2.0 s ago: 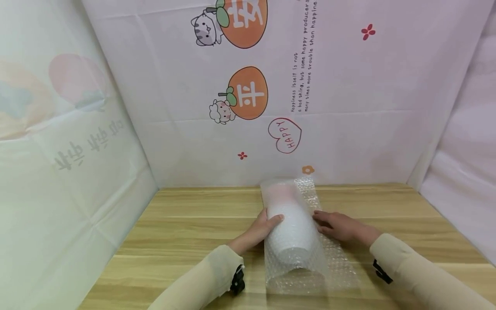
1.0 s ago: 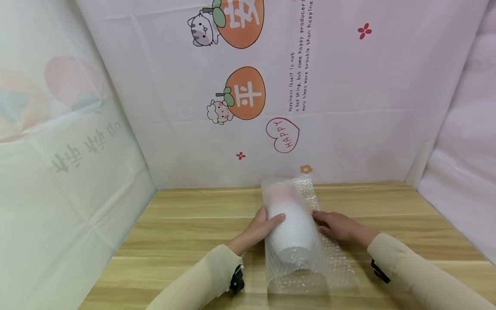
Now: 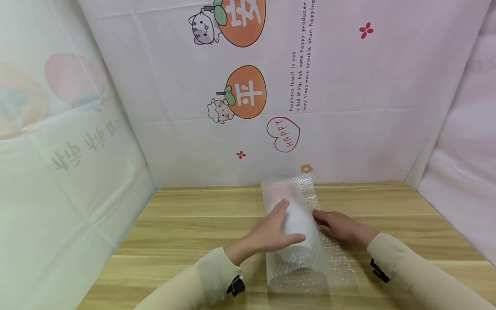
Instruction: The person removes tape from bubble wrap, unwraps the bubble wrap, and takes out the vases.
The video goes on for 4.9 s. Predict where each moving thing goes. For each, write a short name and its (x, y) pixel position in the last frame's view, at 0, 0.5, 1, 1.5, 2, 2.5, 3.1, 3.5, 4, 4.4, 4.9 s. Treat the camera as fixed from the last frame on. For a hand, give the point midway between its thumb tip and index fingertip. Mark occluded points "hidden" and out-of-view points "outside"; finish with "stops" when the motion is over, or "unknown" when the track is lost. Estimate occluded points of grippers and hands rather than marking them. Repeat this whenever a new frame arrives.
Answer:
clear bubble wrap sheet: (299, 234) (299, 234) (299, 234) (298, 234) (299, 234) (296, 235) (294, 234) (292, 234) (289, 234) stops
left hand: (301, 217) (321, 243) (318, 249) (317, 244) (311, 231) (299, 229) (286, 227) (275, 226) (265, 226) (263, 233) (258, 242)

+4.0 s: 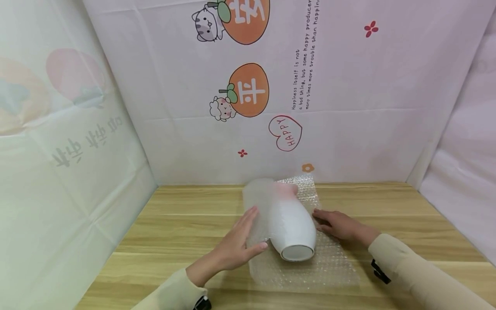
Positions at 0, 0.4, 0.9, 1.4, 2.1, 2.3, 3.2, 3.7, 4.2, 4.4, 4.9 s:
clear bubble wrap sheet: (291, 233) (290, 234) (288, 235) (286, 235) (285, 236) (284, 236) (278, 237) (275, 237) (269, 237) (267, 237) (265, 238)
left hand: (267, 225) (265, 232) (260, 241) (258, 247) (261, 229) (259, 231) (241, 231) (227, 231) (213, 227) (209, 229) (207, 236)

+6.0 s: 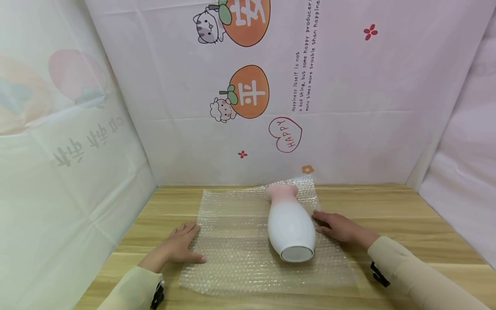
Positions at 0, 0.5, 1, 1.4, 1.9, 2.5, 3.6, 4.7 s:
left hand: (207, 242) (207, 243) (206, 243) (209, 233) (235, 213) (263, 199) (285, 201) (291, 195)

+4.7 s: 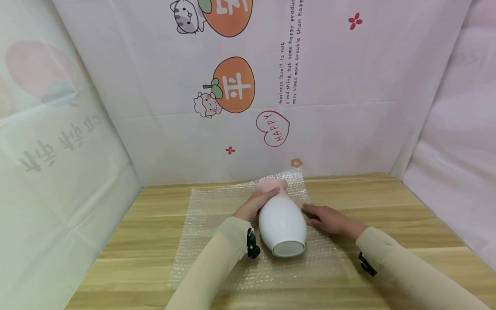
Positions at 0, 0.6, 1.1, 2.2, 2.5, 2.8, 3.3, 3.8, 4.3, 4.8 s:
pink and white vase: (281, 220) (280, 220) (279, 221) (280, 220) (280, 220) (280, 220) (275, 218) (264, 206) (250, 198) (235, 194)
left hand: (281, 190) (280, 193) (280, 192) (281, 193) (281, 192) (281, 193) (277, 191) (261, 178) (244, 170) (230, 168)

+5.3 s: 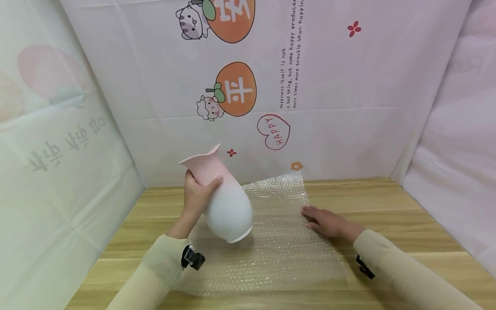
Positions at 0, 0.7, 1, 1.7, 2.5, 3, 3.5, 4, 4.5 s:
pink and white vase: (222, 197) (192, 198) (178, 198) (154, 202) (139, 202) (130, 199) (126, 199) stops
left hand: (215, 171) (185, 175) (170, 177) (146, 182) (131, 182) (127, 181) (126, 182) (123, 183) (122, 183)

